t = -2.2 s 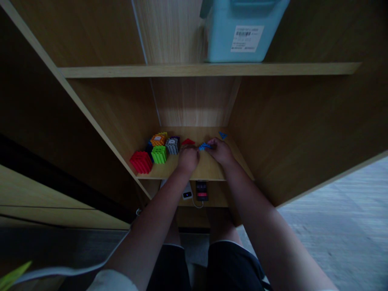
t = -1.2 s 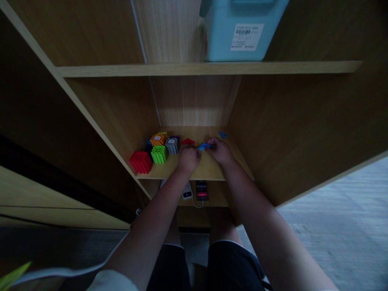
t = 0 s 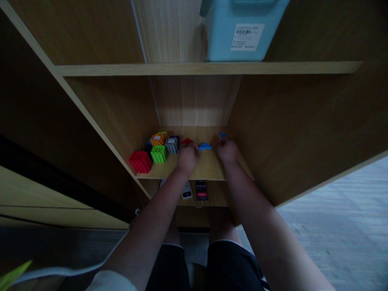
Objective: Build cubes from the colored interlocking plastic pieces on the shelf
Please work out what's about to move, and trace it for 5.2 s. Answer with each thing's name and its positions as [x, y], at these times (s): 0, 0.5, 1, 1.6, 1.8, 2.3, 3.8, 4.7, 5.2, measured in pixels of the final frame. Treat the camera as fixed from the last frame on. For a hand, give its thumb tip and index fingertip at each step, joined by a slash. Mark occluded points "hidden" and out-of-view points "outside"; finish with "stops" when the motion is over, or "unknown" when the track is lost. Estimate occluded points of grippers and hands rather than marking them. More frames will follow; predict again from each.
light blue triangle piece: [222, 134] [222, 134] [222, 134] [222, 134] [222, 134] [222, 134] [222, 134] [218, 142] [218, 142]
right hand: [220, 143]/[218, 143] [219, 144]/[217, 142] [218, 145]/[217, 142] [218, 145]/[216, 142] [218, 145]/[216, 142] [213, 148]/[213, 142] [217, 146]/[220, 136] [226, 145]/[225, 143] unknown

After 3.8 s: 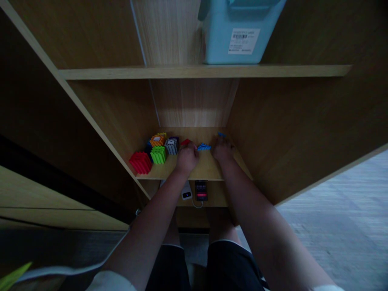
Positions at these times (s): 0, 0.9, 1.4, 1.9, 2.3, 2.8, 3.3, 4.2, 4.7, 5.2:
light blue triangle piece: [221, 135] [217, 143] [217, 143] [217, 143] [217, 142] [216, 143] [212, 140] [205, 144] stops
right hand: [216, 147]/[219, 137] [225, 145]/[224, 143] unknown

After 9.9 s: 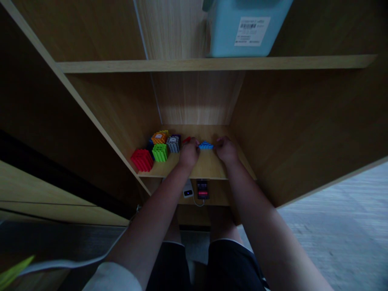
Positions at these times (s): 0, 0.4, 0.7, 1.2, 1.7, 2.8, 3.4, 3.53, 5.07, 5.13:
stack of light blue triangle pieces: [206, 146] [206, 146] [206, 146] [206, 146] [206, 146] [206, 146] [205, 146] [205, 146] [182, 157] [182, 157]
left hand: [196, 149]/[200, 145] [196, 150]/[200, 145] [195, 149]/[200, 145] [196, 149]/[200, 145] [196, 149]/[200, 145] [198, 147]/[198, 145] [197, 257]/[197, 258] [189, 272]/[191, 270] outside/[196, 284] [195, 290]/[195, 282]
right hand: [217, 146]/[217, 142] [216, 146]/[216, 141] [217, 146]/[216, 142] [212, 148]/[212, 141] [212, 149]/[213, 142] [208, 150]/[211, 142] [208, 149]/[210, 142] [208, 150]/[209, 142] [187, 160]/[189, 151] [187, 160]/[189, 151]

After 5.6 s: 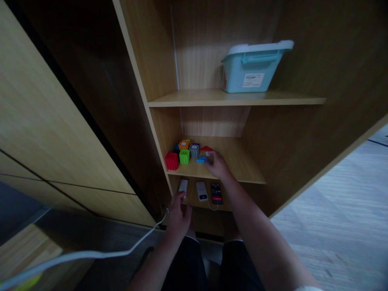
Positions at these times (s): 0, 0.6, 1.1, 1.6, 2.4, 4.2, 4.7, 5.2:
stack of red square pieces: [172, 161] [170, 163] [169, 162] [168, 163] [167, 168] [224, 135] [220, 135] [229, 136]
left hand: [188, 203]/[187, 195] [173, 184]/[172, 184] [170, 180]/[171, 179] [168, 176]/[170, 176] [168, 173]/[171, 172] [230, 147]/[231, 145] [230, 160]/[233, 157] [196, 153]/[179, 143]
right hand: [206, 161]/[207, 155] [171, 168]/[169, 155] [172, 170]/[171, 156] [172, 173]/[170, 160] [173, 176]/[170, 165] [230, 131]/[231, 135] [218, 139]/[221, 135] unknown

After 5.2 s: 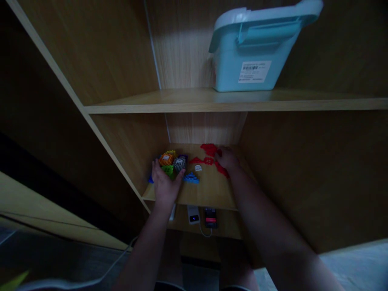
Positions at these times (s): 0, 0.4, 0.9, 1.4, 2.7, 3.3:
stack of red square pieces: [221, 153] [233, 157] stops
stack of green square pieces: [168, 171] [184, 158] [203, 150] [223, 162] stops
stack of orange square pieces: [166, 159] [181, 149] [204, 142] [214, 148] stops
stack of gray square pieces: [180, 164] [192, 157] [211, 146] hidden hidden hidden
stack of yellow square pieces: [171, 153] [171, 153] [171, 153] [182, 147] [195, 143] [195, 143]
stack of dark blue square pieces: [152, 177] [152, 177] [152, 177] [152, 177] [152, 177] [184, 163]
stack of light blue square pieces: [164, 158] [164, 158] [164, 158] [164, 158] [192, 150] [191, 149]
left hand: [181, 171]/[158, 158] [190, 164]/[180, 149] [208, 155]/[204, 141] [186, 146]/[181, 141] [163, 144]/[168, 144] [161, 146]/[167, 147]

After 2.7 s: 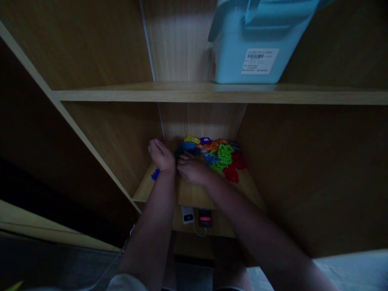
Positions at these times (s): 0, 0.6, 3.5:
stack of dark blue square pieces: [156, 174] [179, 162] [196, 156]
left hand: [155, 141]/[162, 141] [154, 143]/[160, 144] [175, 146]/[174, 148]
right hand: [181, 170]/[175, 168] [181, 167]/[181, 160] [186, 173]/[184, 169]

